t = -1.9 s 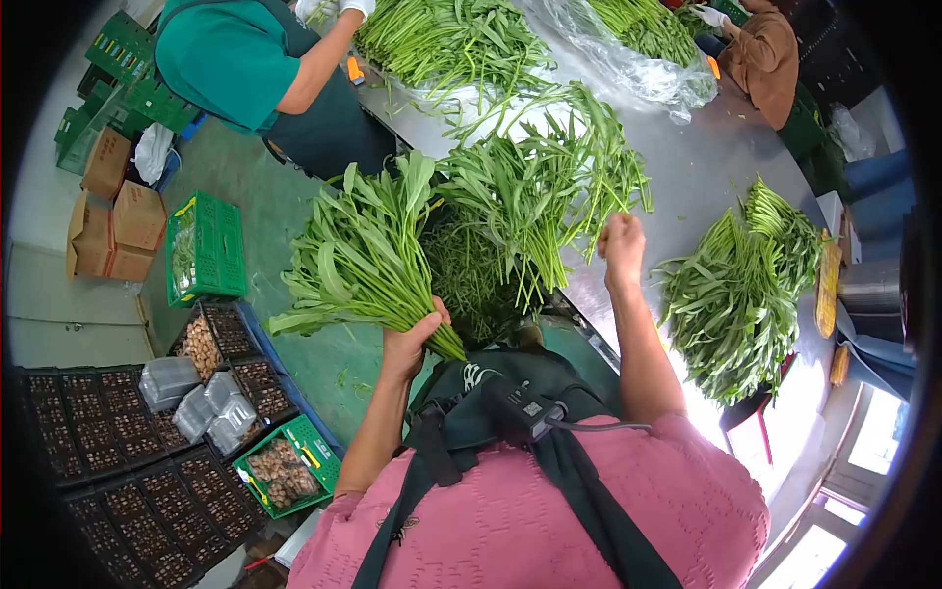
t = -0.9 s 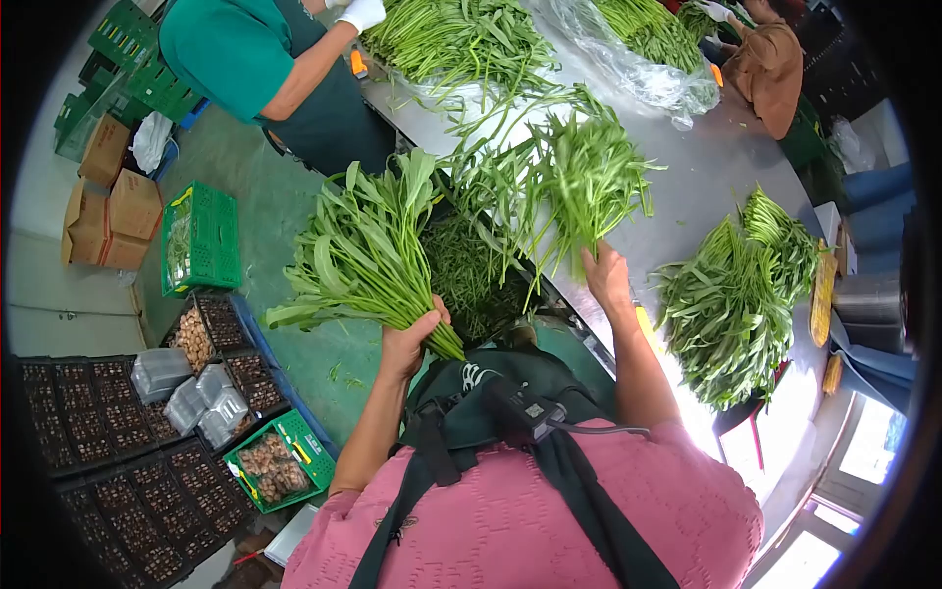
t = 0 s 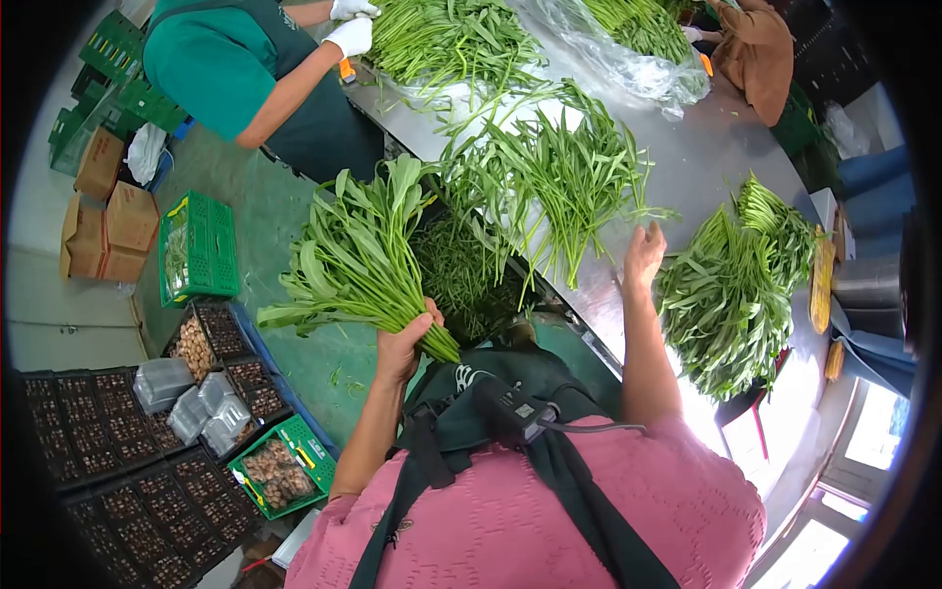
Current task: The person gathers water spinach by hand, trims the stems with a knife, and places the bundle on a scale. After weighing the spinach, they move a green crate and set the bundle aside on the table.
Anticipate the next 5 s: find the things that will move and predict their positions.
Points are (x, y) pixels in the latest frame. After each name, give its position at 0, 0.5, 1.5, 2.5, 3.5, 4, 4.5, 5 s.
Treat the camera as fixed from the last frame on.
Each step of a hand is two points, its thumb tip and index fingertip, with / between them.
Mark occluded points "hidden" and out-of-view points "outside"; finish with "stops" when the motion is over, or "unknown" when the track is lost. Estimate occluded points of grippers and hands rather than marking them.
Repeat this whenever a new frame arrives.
small handful of water spinach: hidden hidden (606, 179) (708, 161) (685, 166) (739, 153) (551, 187) (651, 157)
right hand: (645, 227)/(648, 225) (578, 217)/(584, 212) (593, 209)/(598, 204) (671, 195)/(665, 200) (690, 203)/(693, 213) (711, 183)/(706, 193) (549, 232)/(562, 232) (628, 196)/(623, 191)

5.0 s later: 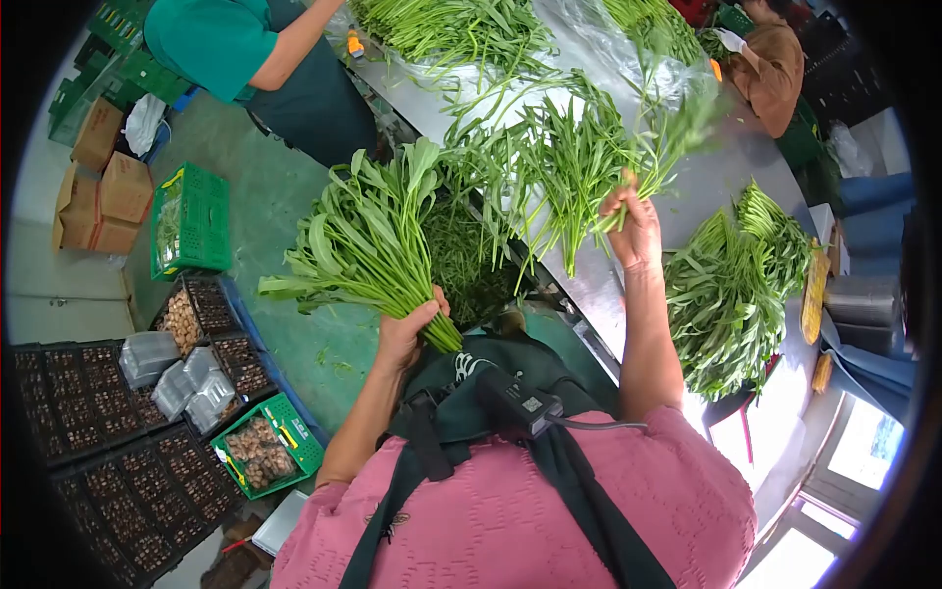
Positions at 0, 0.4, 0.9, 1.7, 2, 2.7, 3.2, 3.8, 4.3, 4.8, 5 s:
small handful of water spinach: (659, 150) (576, 175) (683, 126) (509, 177) (511, 172) (687, 164) (605, 158) (555, 164) (558, 161) (707, 151) (630, 168)
right hand: (634, 186)/(629, 181) (577, 228)/(587, 230) (678, 172)/(667, 174) (536, 211)/(546, 216) (532, 208)/(550, 214) (639, 181)/(629, 177) (581, 190)/(581, 194) (545, 208)/(564, 210) (550, 207)/(564, 208) (640, 172)/(639, 178) (598, 196)/(599, 205)

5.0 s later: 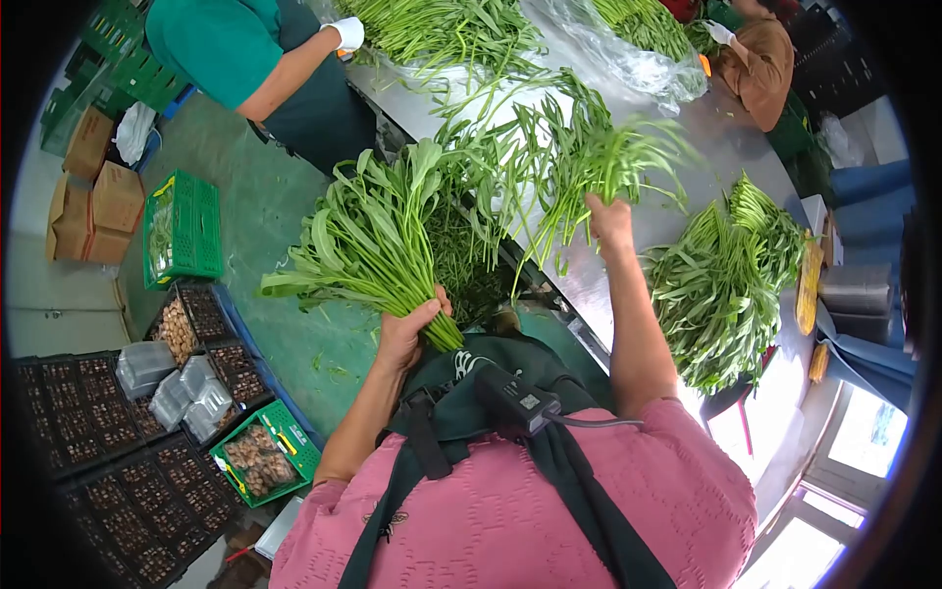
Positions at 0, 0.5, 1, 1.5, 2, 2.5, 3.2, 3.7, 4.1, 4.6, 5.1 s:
large bundle of water spinach: (378, 249) (373, 249) (374, 246) (375, 247) (373, 246) (364, 250) (366, 252) (372, 242) (373, 245) (370, 244) (404, 222)
small handful of water spinach: (621, 165) (549, 177) (602, 131) (654, 103) (671, 128) (589, 151) (602, 136) (619, 145) (607, 132) (565, 184) (444, 202)
left hand: (437, 302)/(439, 290) (433, 303)/(433, 291) (433, 302)/(432, 287) (434, 301)/(434, 289) (431, 302)/(431, 289) (426, 304)/(424, 290) (425, 300)/(424, 288) (430, 290)/(431, 279) (428, 291)/(428, 279) (424, 290)/(427, 284) (443, 282)/(448, 266)
right hand: (589, 194)/(591, 203) (546, 233)/(562, 238) (605, 186)/(614, 191) (641, 170)/(636, 177) (631, 166)/(625, 171) (595, 193)/(597, 197) (613, 165)/(603, 176) (631, 177)/(623, 191) (611, 173)/(605, 180) (542, 251)/(536, 252) (458, 293)/(460, 290)

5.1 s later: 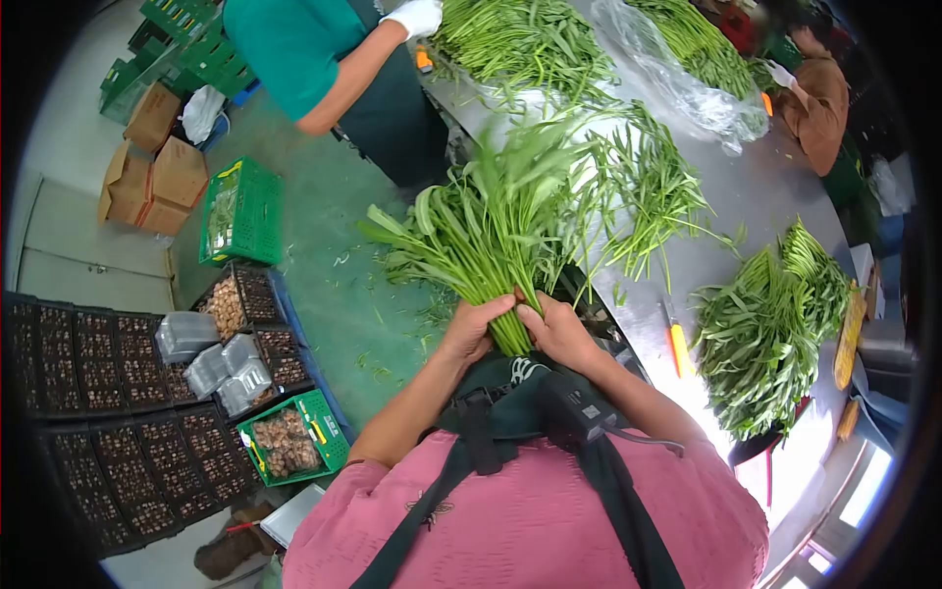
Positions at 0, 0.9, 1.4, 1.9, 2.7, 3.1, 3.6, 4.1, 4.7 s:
large bundle of water spinach: (478, 236) (470, 238) (476, 237) (462, 244) (445, 256) (449, 255) (449, 288) (472, 346) (429, 339)
left hand: (510, 297)/(515, 282) (501, 305)/(507, 284) (507, 297)/(513, 281) (493, 288)/(495, 275) (497, 284)/(502, 267) (483, 294)/(485, 277) (497, 311)/(534, 273) (505, 355)/(518, 311) (457, 311)/(458, 300)
right hand: (521, 309)/(523, 306) (509, 330)/(531, 340) (520, 282)/(524, 266) (532, 308)/(533, 288) (502, 317)/(501, 273) (524, 301)/(508, 293) (519, 326)/(507, 306) (544, 308)/(537, 315) (678, 336)/(687, 325)

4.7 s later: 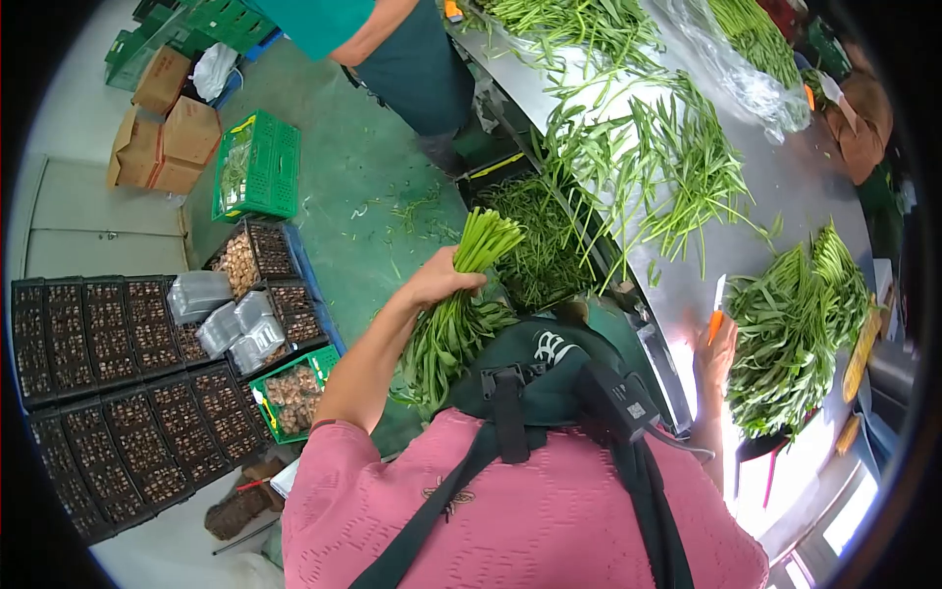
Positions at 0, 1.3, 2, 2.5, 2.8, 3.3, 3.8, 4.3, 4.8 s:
large bundle of water spinach: (453, 309) (437, 302) (448, 300) (466, 272) (503, 282) (576, 269) (575, 303) (491, 321) (470, 326)
knife with orange handle: (717, 314) (521, 260) (542, 263) (622, 271) (692, 292) (691, 301) stops
left hand: (485, 281)/(486, 268) (459, 270)/(454, 249) (464, 268)/(456, 249) (469, 261)/(460, 235) (499, 266)/(495, 236) (579, 291)/(588, 250) (583, 315)/(582, 265) (507, 332)/(525, 292) (483, 338)/(512, 301)
right hand: (706, 325)/(716, 314) (520, 271)/(525, 255) (539, 271)/(545, 262) (611, 278)/(621, 266) (685, 301)/(699, 291) (614, 311)/(629, 294) (637, 319)/(645, 305) (523, 330)/(520, 316) (499, 344)/(506, 339)

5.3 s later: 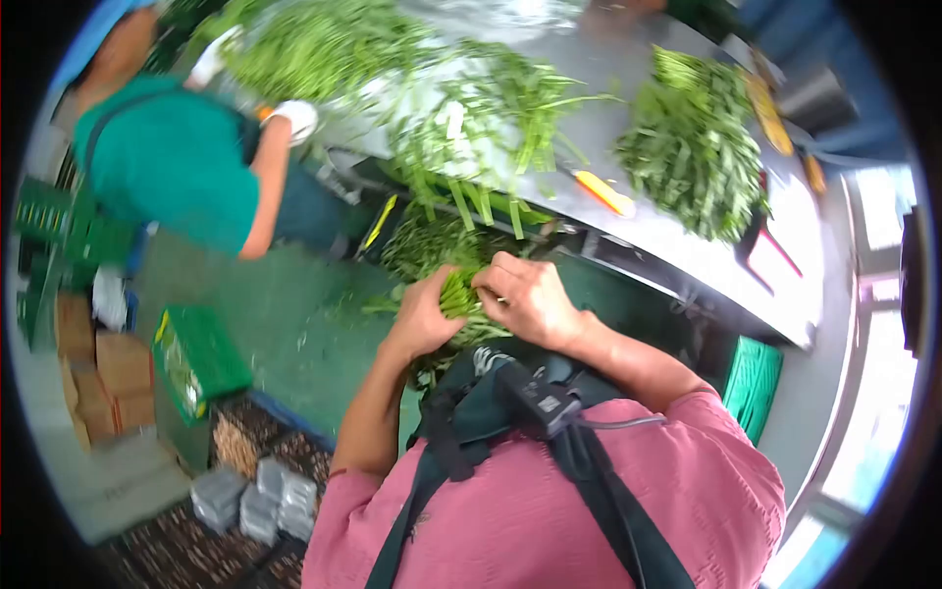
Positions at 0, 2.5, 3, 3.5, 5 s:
large bundle of water spinach: (456, 309) hidden hidden hidden (790, 204)
clear plastic sheet: hidden (835, 262) (835, 262) (844, 264) (796, 259)
right hand: (488, 288)/(484, 281) (792, 308)/(778, 309) (821, 308)/(832, 309) (846, 289)/(847, 289) (807, 280)/(811, 273)

